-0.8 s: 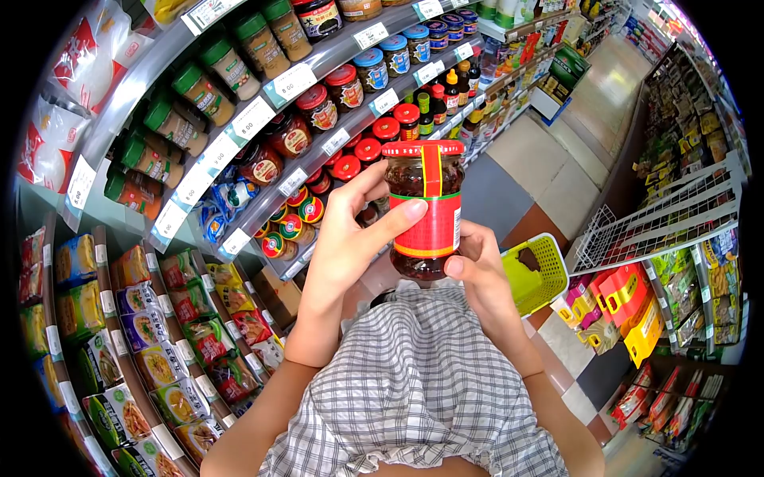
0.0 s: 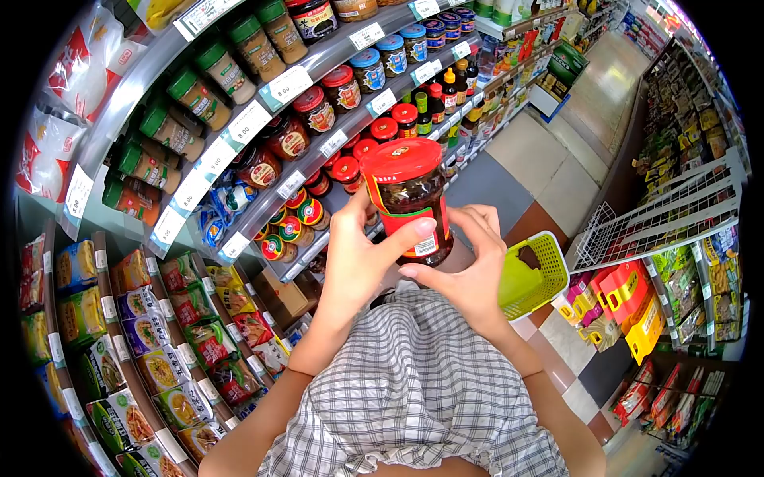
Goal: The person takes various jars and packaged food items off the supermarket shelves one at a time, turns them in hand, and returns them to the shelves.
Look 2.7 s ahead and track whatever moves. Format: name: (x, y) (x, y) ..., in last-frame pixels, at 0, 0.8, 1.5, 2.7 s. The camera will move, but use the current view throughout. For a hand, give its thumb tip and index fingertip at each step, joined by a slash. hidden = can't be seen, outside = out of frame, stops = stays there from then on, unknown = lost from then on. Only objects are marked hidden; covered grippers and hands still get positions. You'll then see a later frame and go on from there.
chili sauce jar with red lid and red label: (409, 203) (410, 234) (444, 226) (413, 220)
left hand: (433, 225)/(409, 181) (359, 230)/(422, 193) (430, 248)/(413, 199) (394, 232)/(410, 205)
right hand: (402, 268)/(436, 209) (422, 320)/(469, 156) (436, 300)/(493, 213) (420, 297)/(487, 157)

